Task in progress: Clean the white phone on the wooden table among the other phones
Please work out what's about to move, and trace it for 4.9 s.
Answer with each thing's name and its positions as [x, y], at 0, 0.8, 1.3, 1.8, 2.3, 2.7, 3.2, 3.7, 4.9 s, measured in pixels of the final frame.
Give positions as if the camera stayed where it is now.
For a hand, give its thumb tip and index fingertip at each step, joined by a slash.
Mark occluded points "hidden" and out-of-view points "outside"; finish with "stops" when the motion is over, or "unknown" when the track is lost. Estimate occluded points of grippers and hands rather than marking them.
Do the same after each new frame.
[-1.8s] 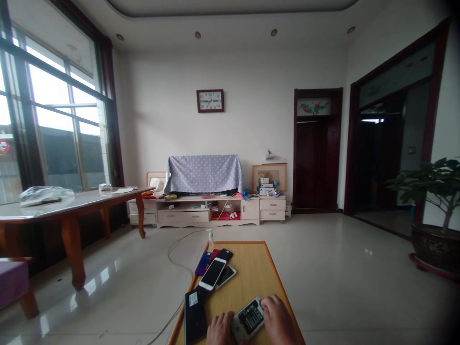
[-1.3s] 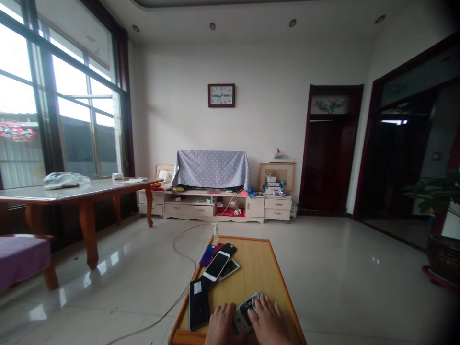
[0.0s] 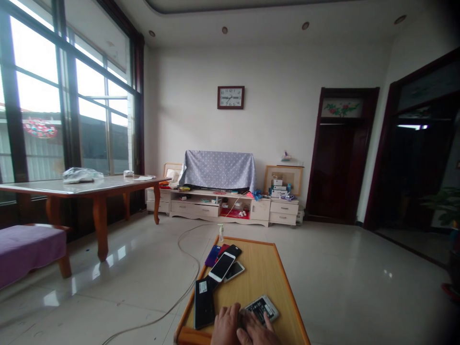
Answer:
small white wipe: hidden [258, 299] [264, 294] [259, 295] [270, 294] [260, 310] hidden hidden hidden
left hand: [240, 333]/[241, 310] [247, 338]/[240, 306] [249, 344]/[239, 304] [249, 341]/[238, 304] [248, 343]/[240, 306] [251, 337]/[241, 309] [252, 337]/[243, 311] [250, 337]/[244, 312] [250, 336]/[237, 299]
right hand: [239, 328]/[240, 316] [253, 309]/[252, 302] [259, 302]/[261, 295] [254, 308]/[252, 300] [264, 307]/[265, 296] [259, 322]/[256, 314] [257, 331]/[253, 317] [259, 327]/[257, 314] [250, 310]/[249, 301]

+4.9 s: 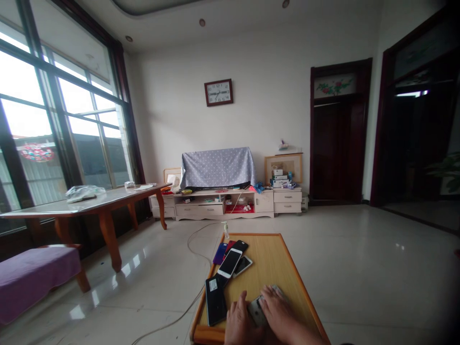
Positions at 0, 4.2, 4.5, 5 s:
left hand: [259, 327]/[245, 293] [261, 326]/[251, 303] [257, 323]/[247, 300] [257, 327]/[248, 307]
right hand: [258, 303]/[256, 294] [272, 305]/[264, 295] [263, 305]/[262, 293] [264, 307]/[262, 295]

